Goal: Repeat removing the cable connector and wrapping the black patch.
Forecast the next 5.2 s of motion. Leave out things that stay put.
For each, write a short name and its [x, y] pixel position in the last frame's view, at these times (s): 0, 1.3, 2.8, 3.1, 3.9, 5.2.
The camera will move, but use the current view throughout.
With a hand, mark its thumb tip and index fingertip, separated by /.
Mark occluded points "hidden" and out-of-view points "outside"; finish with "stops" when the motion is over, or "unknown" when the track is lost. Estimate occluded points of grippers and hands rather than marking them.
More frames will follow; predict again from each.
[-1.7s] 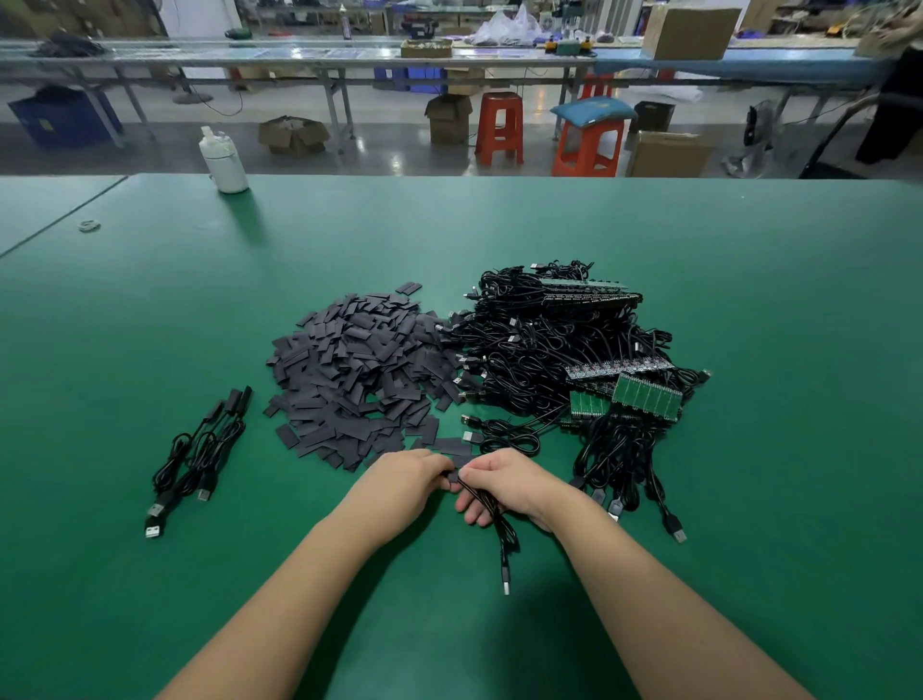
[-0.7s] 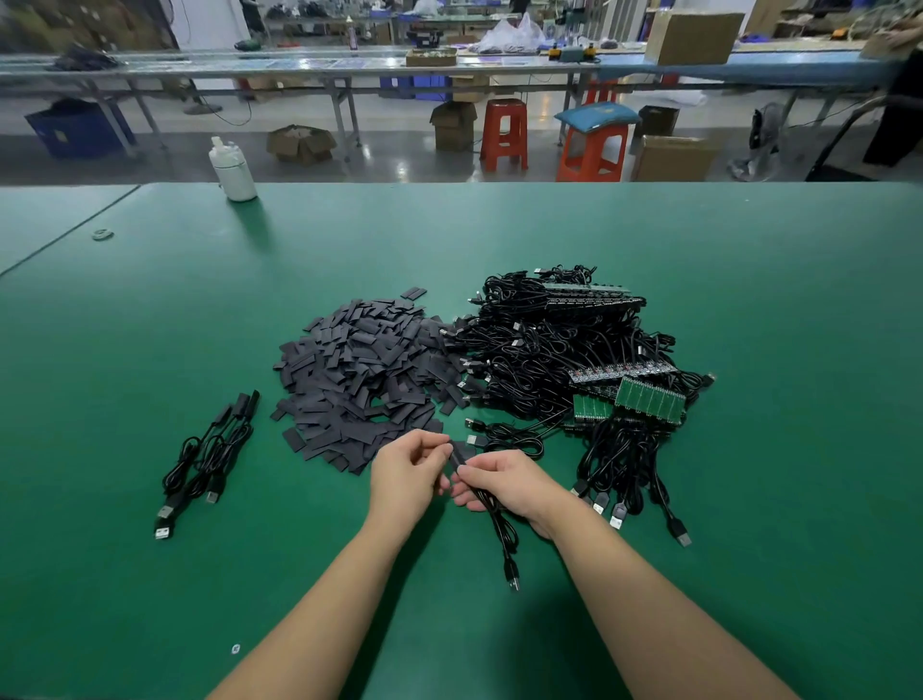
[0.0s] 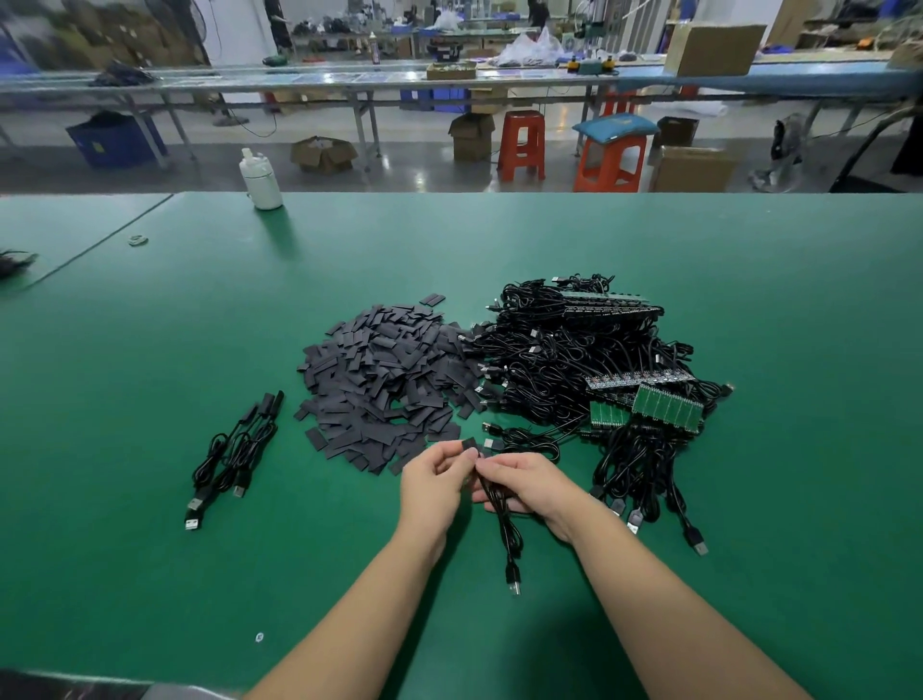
black USB cable with small circuit board: [506, 527] [245, 453] hidden hidden hidden hidden
green circuit board strip with attached cables: [668, 407] [668, 407] [668, 407] [652, 401] [622, 405] [609, 411]
flat black sleeve patch: [472, 449] [277, 410] [254, 399] stops
left hand: [473, 456]/[473, 452] [254, 444]/[269, 436] [397, 387]/[404, 370] [580, 413]/[588, 391] [606, 413]/[599, 417] [561, 397]/[550, 412]
right hand: [474, 459]/[466, 468] [483, 479]/[475, 475] [580, 397]/[573, 397] [659, 392]/[654, 383] [603, 398]/[602, 406] [595, 389]/[596, 399]

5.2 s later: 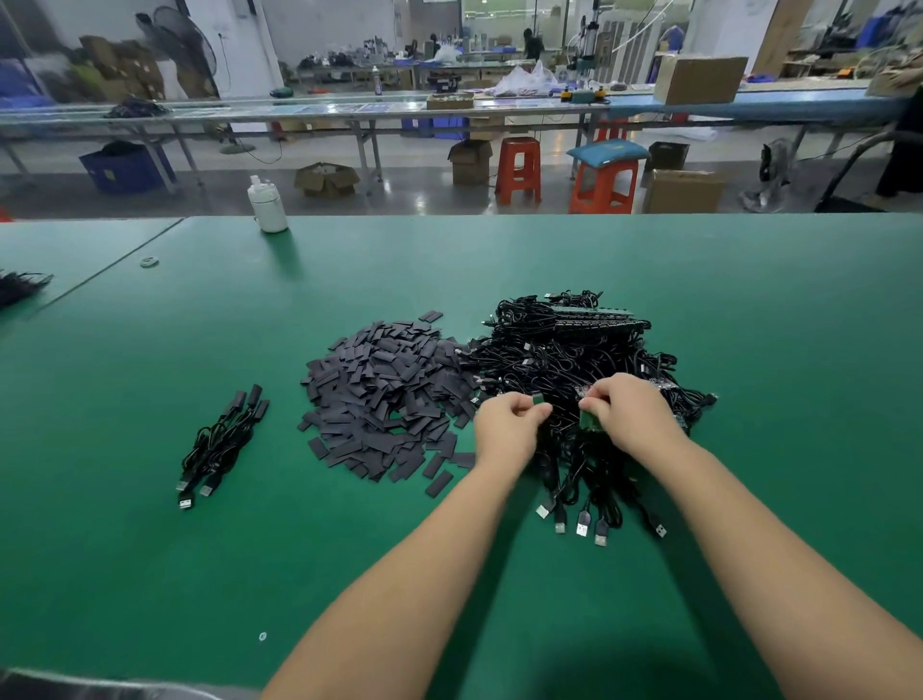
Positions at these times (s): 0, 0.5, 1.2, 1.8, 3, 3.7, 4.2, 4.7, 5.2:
black USB cable with small circuit board: [547, 455] [525, 441] [554, 437] [481, 441] [538, 536] [540, 536] [541, 538] stops
green circuit board strip with attached cables: [596, 417] [622, 402] [615, 371] [614, 397] [613, 405] stops
flat black sleeve patch: hidden hidden hidden hidden hidden [468, 477] [460, 486] [448, 476] [458, 477]
left hand: [551, 404]/[540, 418] [474, 401]/[472, 414] [520, 368]/[519, 379] [475, 376]/[471, 386] [455, 473]/[430, 473] [464, 479]/[468, 481] [481, 499]/[482, 477] [458, 484]/[461, 469] [457, 484]/[462, 468]
right hand: [582, 397]/[584, 406] [609, 387]/[602, 394] [610, 351]/[600, 352] [602, 378]/[590, 391] [484, 475]/[477, 486] [481, 468]/[475, 485] [479, 477]/[482, 496] [494, 472]/[483, 486] [489, 478]/[475, 496]

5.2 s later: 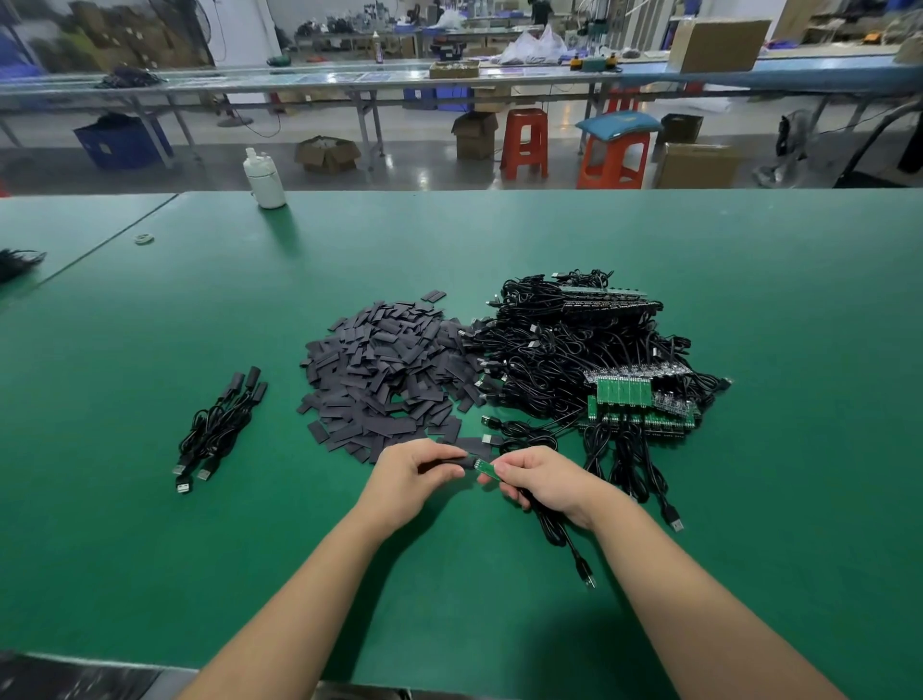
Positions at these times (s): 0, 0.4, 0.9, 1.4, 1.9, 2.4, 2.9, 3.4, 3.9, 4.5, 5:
flat black sleeve patch: [461, 463] [463, 461] [468, 462] [470, 475] [476, 475] [471, 472] [473, 480] stops
left hand: [460, 470]/[465, 454] [461, 470]/[467, 453] [466, 471]/[472, 454] [467, 483]/[475, 466] [482, 486]/[492, 466] [473, 476]/[478, 459] [478, 482]/[482, 472] [480, 485]/[485, 480] [476, 484]/[479, 459] [483, 487]/[486, 473] [481, 485]/[484, 476]
right hand: [493, 465]/[479, 483] [493, 464]/[479, 482] [494, 460]/[482, 479] [488, 473]/[479, 496] [491, 472]/[488, 489] [489, 476]/[485, 492] [488, 480]/[482, 494] [491, 478]/[485, 502] [495, 473]/[497, 498] [492, 475]/[489, 501] [487, 478]/[490, 501]

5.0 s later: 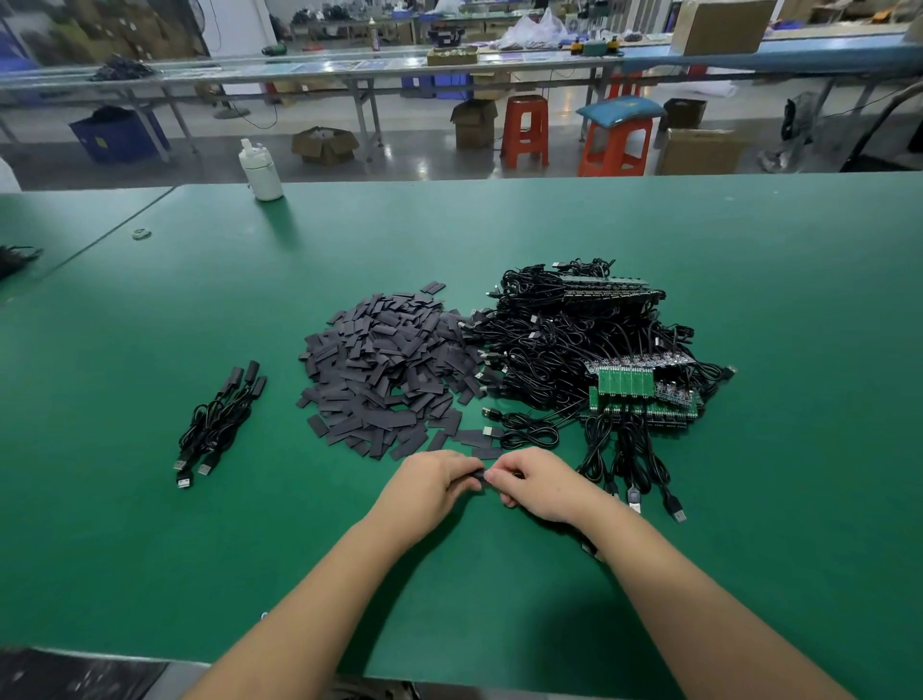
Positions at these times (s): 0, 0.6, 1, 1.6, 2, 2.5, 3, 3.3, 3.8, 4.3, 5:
black USB cable with small circuit board: [562, 527] [563, 528] [551, 525] [532, 519] [508, 521] [276, 483] [228, 425] [241, 435] stops
flat black sleeve patch: [479, 475] [487, 473] [485, 475] [479, 446] [473, 451] [292, 407] [277, 383] stops
left hand: [481, 477]/[485, 468] [479, 476]/[487, 472] [464, 481]/[479, 470] [473, 444]/[473, 454] [473, 441]/[461, 467] [291, 415]/[291, 419] [261, 386]/[255, 382] [370, 348]/[378, 343] [612, 372]/[594, 390] [618, 395]/[611, 392] [602, 388]/[593, 413]
right hand: [487, 470]/[491, 493] [494, 469]/[493, 494] [488, 472]/[488, 496] [491, 458]/[479, 475] [467, 456]/[468, 470] [490, 464]/[489, 451] [483, 467]/[487, 455] [484, 464]/[486, 460] [648, 379]/[650, 376] [633, 372]/[630, 373] [611, 368]/[610, 373]

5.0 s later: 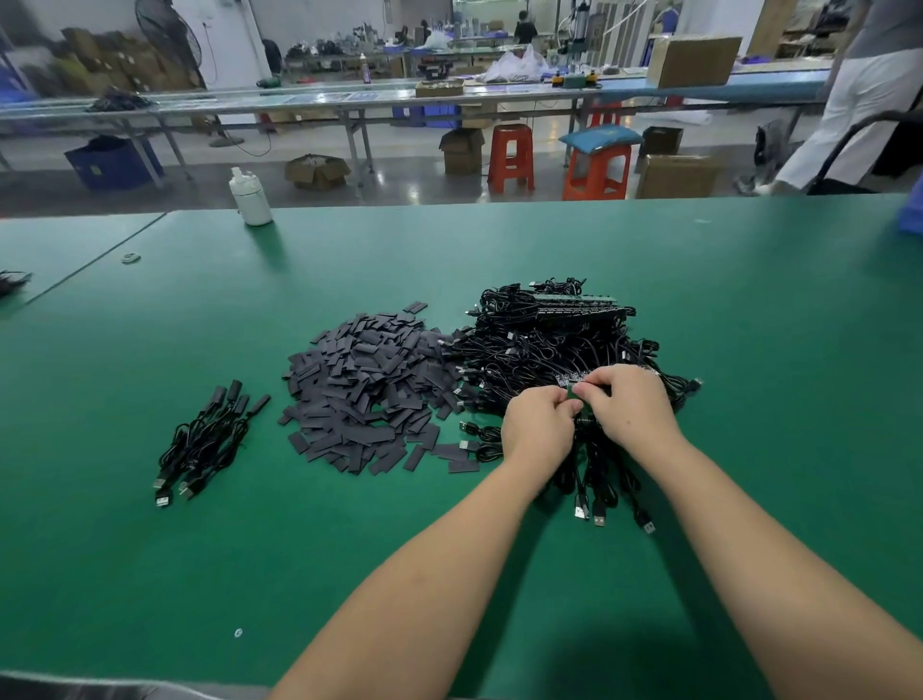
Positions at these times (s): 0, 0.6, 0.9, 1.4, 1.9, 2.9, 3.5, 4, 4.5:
black USB cable with small circuit board: hidden [540, 447] [521, 431] [538, 491] [519, 520] [521, 510] stops
green circuit board strip with attached cables: [588, 390] [628, 396] stops
flat black sleeve patch: hidden hidden hidden hidden [392, 428] [426, 462] [443, 474] [447, 478] [458, 482]
left hand: [570, 399]/[560, 423] [547, 395]/[532, 419] [522, 388]/[513, 385] [473, 444]/[475, 445] [397, 430]/[398, 421] [436, 464]/[440, 451] [445, 478]/[449, 464] [448, 479]/[452, 463] [465, 487]/[471, 470]
right hand: [578, 380]/[578, 386] [617, 378]/[624, 372] [553, 363]/[529, 380] [480, 442]/[480, 453] [467, 468]/[468, 486] [469, 474]/[464, 485] [468, 477]/[466, 491] [469, 475]/[477, 497] [467, 478]/[474, 499]

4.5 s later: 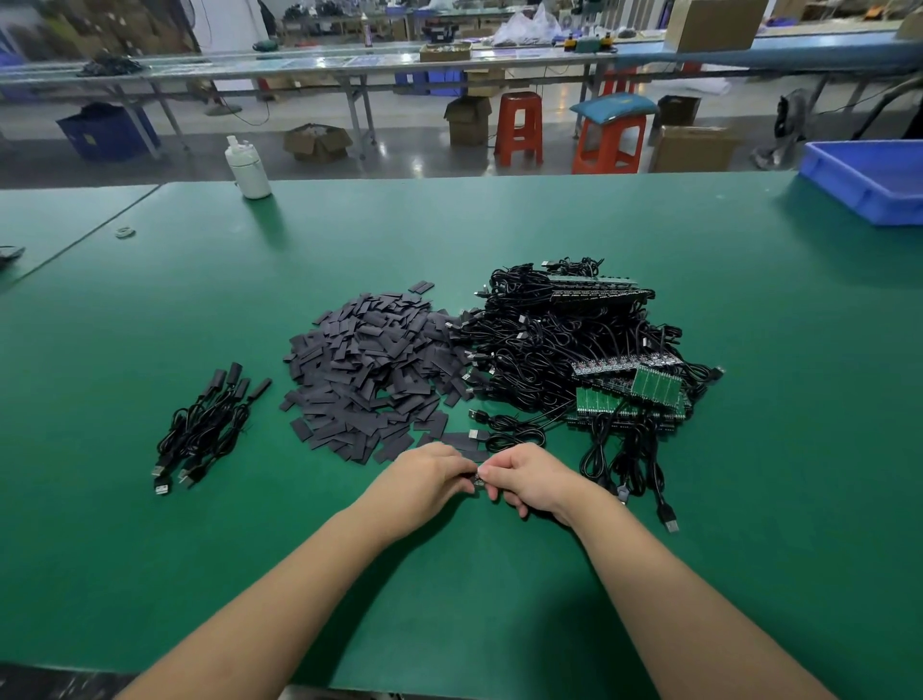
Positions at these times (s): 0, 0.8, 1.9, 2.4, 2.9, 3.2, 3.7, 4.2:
flat black sleeve patch: [469, 475] [471, 479] [472, 484] [475, 483] [474, 479] [477, 482] [482, 469] [471, 454]
left hand: [476, 481]/[481, 462] [474, 478]/[479, 465] [462, 493]/[471, 479] [470, 488]/[475, 475] [466, 480]/[469, 470] [459, 489]/[473, 473] [470, 477]/[485, 446] [465, 446]/[470, 444]
right hand: [478, 471]/[485, 493] [487, 477]/[476, 479] [480, 482]/[477, 498] [484, 478]/[477, 495] [484, 478]/[480, 498] [483, 481]/[482, 498] [485, 481]/[481, 497] [475, 467]/[472, 471]

